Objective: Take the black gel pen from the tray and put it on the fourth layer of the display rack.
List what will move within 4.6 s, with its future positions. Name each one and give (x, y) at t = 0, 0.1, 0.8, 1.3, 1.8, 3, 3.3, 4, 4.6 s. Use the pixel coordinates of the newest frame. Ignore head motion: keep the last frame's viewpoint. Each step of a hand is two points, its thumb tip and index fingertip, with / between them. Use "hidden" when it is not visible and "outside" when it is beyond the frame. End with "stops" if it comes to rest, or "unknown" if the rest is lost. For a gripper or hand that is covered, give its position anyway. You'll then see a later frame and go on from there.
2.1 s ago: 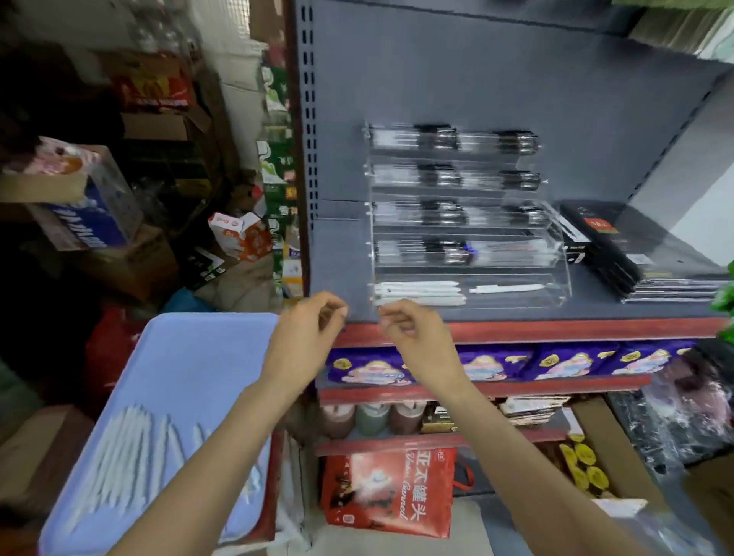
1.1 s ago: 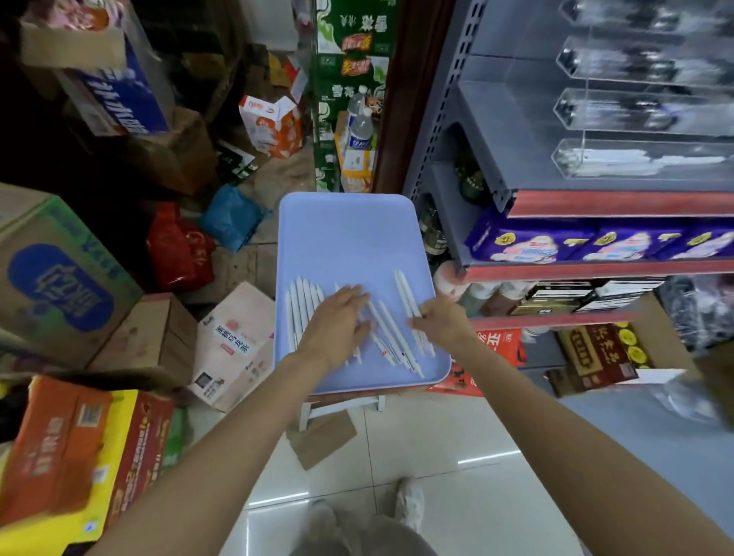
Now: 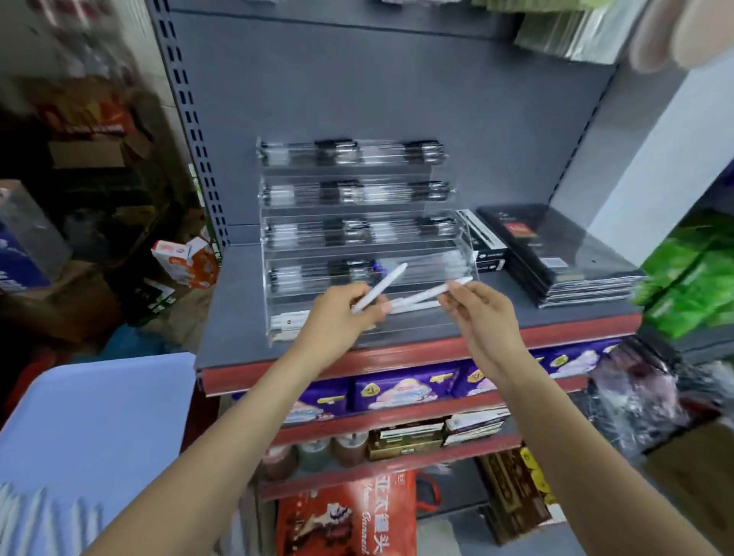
white gel pen: (380, 287) (380, 278) (398, 290) (429, 292) (432, 304) hidden hidden hidden hidden
white gel pen: hidden hidden hidden hidden hidden (112, 552) (112, 552) (81, 497) (271, 350)
white gel pen: hidden hidden hidden hidden hidden (102, 543) (102, 543) (83, 534) (306, 351)
left hand: (388, 303)/(386, 311) (392, 300)/(390, 302) (401, 298)/(390, 297) (423, 297)/(423, 284) (398, 303)/(402, 295) (43, 515)/(51, 512) outside/(8, 513) (21, 517)/(38, 492) (254, 368)/(256, 371)
right hand: (450, 283)/(449, 292) (453, 282)/(454, 288) (477, 296)/(468, 272) (459, 279)/(451, 278) (470, 303)/(473, 278) (126, 503)/(122, 489) (69, 546)/(102, 509) (69, 499)/(67, 515) (310, 346)/(308, 359)

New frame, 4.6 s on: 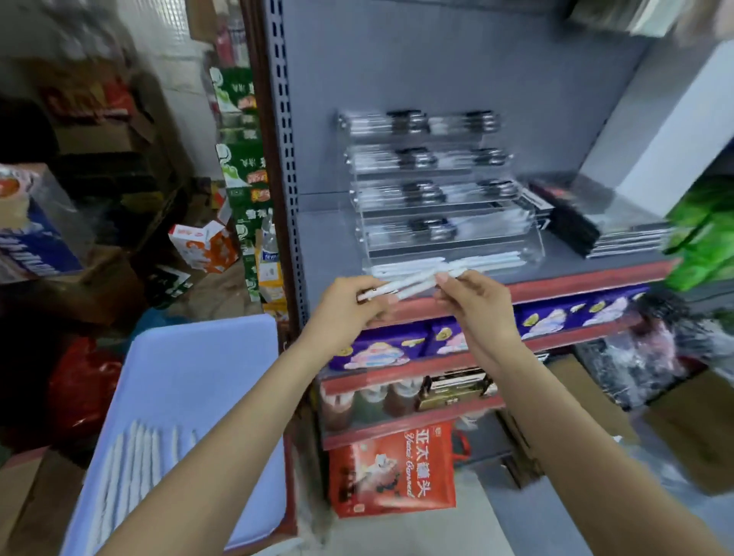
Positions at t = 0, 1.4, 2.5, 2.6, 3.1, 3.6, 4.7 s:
white gel pen: (401, 283) (515, 234) (510, 251) (513, 251) (508, 250) hidden hidden
white gel pen: (427, 284) (515, 249) hidden hidden hidden hidden hidden
white gel pen: hidden hidden hidden hidden (209, 459) (209, 459) (186, 427)
left hand: (392, 297)/(394, 299) (498, 246)/(490, 249) (501, 254)/(485, 246) (497, 253)/(485, 243) (481, 250)/(478, 242) (313, 326)/(318, 328) (153, 448)/(164, 424)
right hand: (436, 278)/(439, 286) (536, 240)/(533, 230) (539, 243)/(531, 237) (538, 244)/(531, 238) (538, 248)/(538, 225) (360, 336)/(341, 324) (188, 440)/(193, 441)

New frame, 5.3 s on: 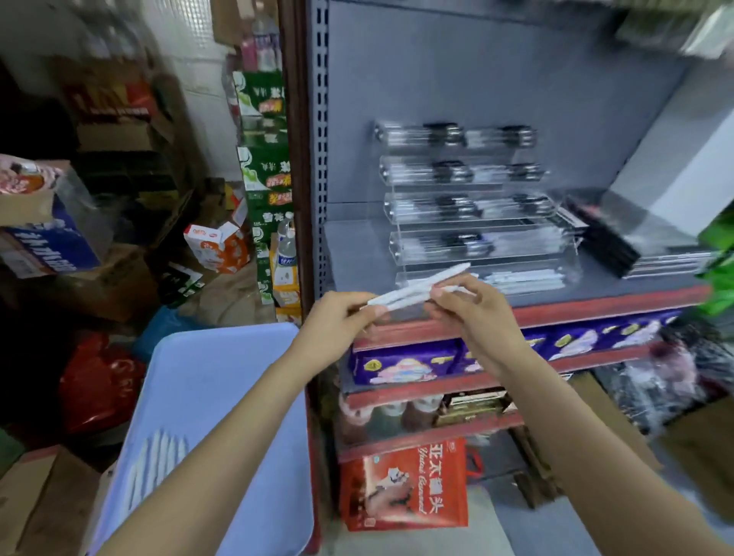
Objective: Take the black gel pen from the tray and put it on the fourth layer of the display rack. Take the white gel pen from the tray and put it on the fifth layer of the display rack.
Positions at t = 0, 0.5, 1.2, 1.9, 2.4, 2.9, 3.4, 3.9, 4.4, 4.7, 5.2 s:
white gel pen: (420, 284) (433, 237) (435, 239) (439, 243) (457, 269) (452, 274) (448, 272) hidden hidden hidden hidden
white gel pen: (420, 297) (462, 267) (441, 272) (438, 274) hidden hidden hidden hidden hidden hidden hidden
white gel pen: hidden (189, 485) (189, 485) (189, 485) (189, 485) (189, 485) (189, 485) (189, 485) (196, 467) (184, 452) (356, 316)
white gel pen: hidden hidden hidden hidden hidden hidden (177, 486) (177, 486) (190, 466) (196, 471) (367, 324)
left hand: (382, 306)/(388, 317) (405, 259)/(414, 261) (408, 258)/(413, 260) (411, 259)/(413, 259) (418, 273)/(407, 252) (417, 279)/(401, 258) (410, 283)/(402, 272) (156, 472)/(163, 451) (149, 518)/(144, 460) (160, 474)/(164, 441) (333, 329)/(334, 342)
right hand: (433, 291)/(435, 290) (483, 263)/(485, 260) (464, 272)/(448, 268) (456, 283)/(450, 270) (490, 262)/(490, 258) (486, 278)/(484, 280) (447, 287)/(438, 279) (229, 450)/(225, 429) (192, 480)/(214, 452) (191, 458)/(192, 468) (374, 318)/(376, 315)

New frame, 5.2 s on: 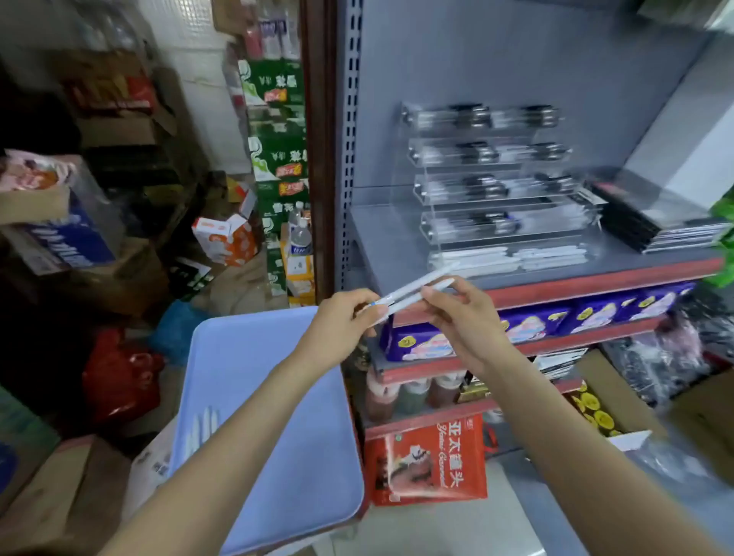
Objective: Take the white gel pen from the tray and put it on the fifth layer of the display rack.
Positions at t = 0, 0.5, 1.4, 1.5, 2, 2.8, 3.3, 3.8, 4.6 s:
white gel pen: (407, 289) (564, 202) (545, 214) (549, 215) (557, 217) (570, 248) (567, 246) (567, 246) hidden
white gel pen: (415, 297) (572, 245) (562, 245) (562, 245) (562, 245) hidden hidden hidden hidden
left hand: (383, 303)/(385, 314) (551, 251)/(547, 239) (520, 244)/(521, 241) (525, 244)/(525, 245) (532, 245)/(536, 248) (546, 247)/(533, 243) (522, 251)/(513, 255) (532, 252)/(532, 261) (502, 257)/(501, 262)
right hand: (423, 291)/(426, 287) (593, 239)/(595, 236) (590, 236)/(588, 224) (590, 236)/(587, 223) (594, 239)/(587, 224) (595, 241)/(587, 225) (596, 241)/(586, 225) (598, 241)/(585, 226) (531, 269)/(522, 264)

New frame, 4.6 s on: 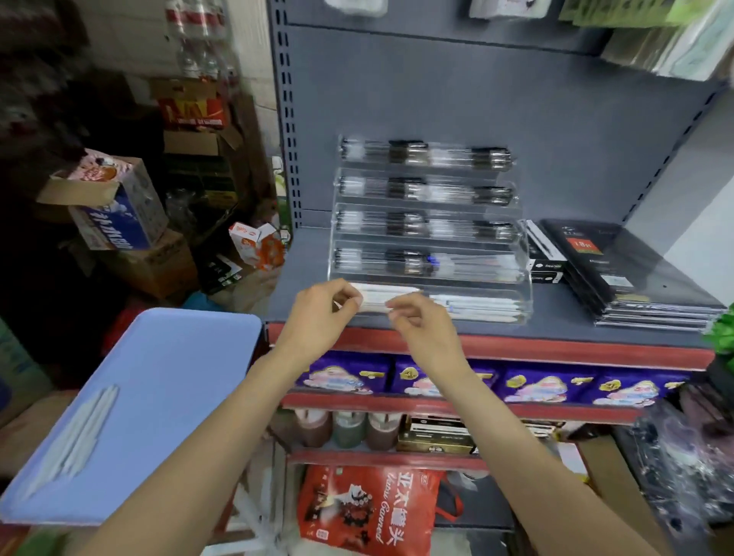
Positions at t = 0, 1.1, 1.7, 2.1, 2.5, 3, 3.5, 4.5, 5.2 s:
white gel pen: (94, 430) (45, 420) (55, 342) (248, 281) (430, 237) (485, 244) (463, 245) (485, 266) (501, 296)
white gel pen: (84, 433) (62, 415) (111, 352) (297, 320) (475, 297) (488, 296) (488, 296) hidden hidden
left hand: (359, 296)/(362, 301) (64, 452)/(79, 410) (127, 379)/(136, 376) (281, 314)/(282, 326) (431, 304)/(412, 292) (442, 295)/(440, 286) (428, 295)/(416, 288) (445, 293)/(428, 297) (454, 294)/(454, 282)
right hand: (392, 315)/(383, 307) (95, 427)/(124, 402) (136, 354)/(132, 357) (320, 315)/(316, 320) (469, 296)/(470, 301) (534, 286)/(535, 277) (516, 293)/(521, 280) (503, 301)/(517, 287) (519, 292)/(520, 284)

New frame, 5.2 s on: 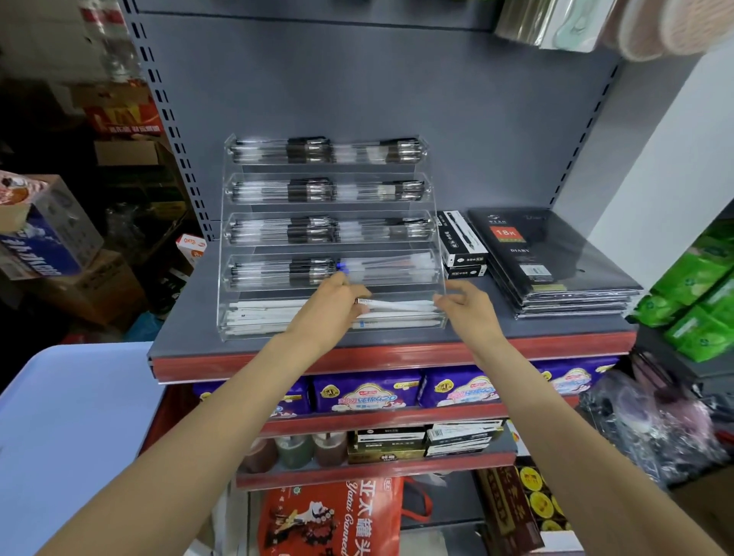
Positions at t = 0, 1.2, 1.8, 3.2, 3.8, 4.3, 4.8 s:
white gel pen: outside outside outside (171, 313) (352, 290) (367, 294) (312, 285)
white gel pen: outside outside outside (210, 328) (383, 303) hidden hidden
left hand: (365, 303)/(368, 288) (273, 304)/(282, 302) outside (155, 342)/(150, 344) (337, 300)/(337, 301) (350, 297)/(354, 299) (291, 289)/(305, 277)
right hand: (435, 293)/(439, 283) (321, 314)/(312, 303) outside (196, 332)/(200, 333) (430, 303)/(444, 282) (425, 300)/(440, 288) (375, 290)/(382, 255)

